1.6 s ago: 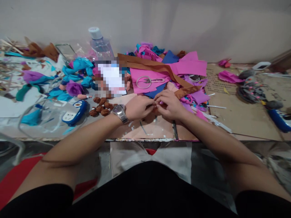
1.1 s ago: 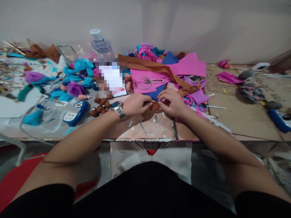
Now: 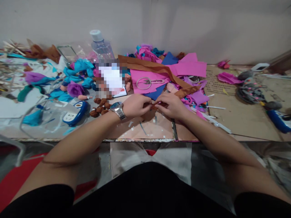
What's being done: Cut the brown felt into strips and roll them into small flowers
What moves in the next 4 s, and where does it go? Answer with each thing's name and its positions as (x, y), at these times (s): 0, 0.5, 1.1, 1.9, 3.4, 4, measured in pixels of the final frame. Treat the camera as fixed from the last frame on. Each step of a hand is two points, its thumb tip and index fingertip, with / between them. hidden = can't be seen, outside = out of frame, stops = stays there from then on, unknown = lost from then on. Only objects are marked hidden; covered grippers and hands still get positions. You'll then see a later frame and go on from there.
left hand: (151, 106)/(149, 108) (146, 101)/(145, 103) (150, 103)/(148, 105) (151, 107)/(153, 107) (155, 107)/(152, 111) (156, 107)/(152, 110)
right hand: (156, 106)/(154, 105) (168, 101)/(161, 92) (174, 91)/(169, 92) (154, 106)/(153, 106) stops

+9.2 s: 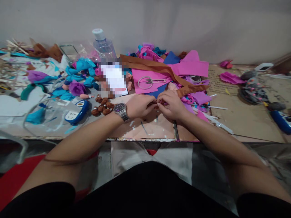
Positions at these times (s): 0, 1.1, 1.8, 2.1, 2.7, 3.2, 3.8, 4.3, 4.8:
left hand: (155, 105)/(154, 105) (155, 105)/(154, 105) (153, 104)/(154, 104) (151, 103)/(153, 103) (147, 98)/(150, 99) (155, 104)/(153, 105) (155, 106)/(154, 108) (155, 106)/(153, 110) (155, 106)/(152, 110)

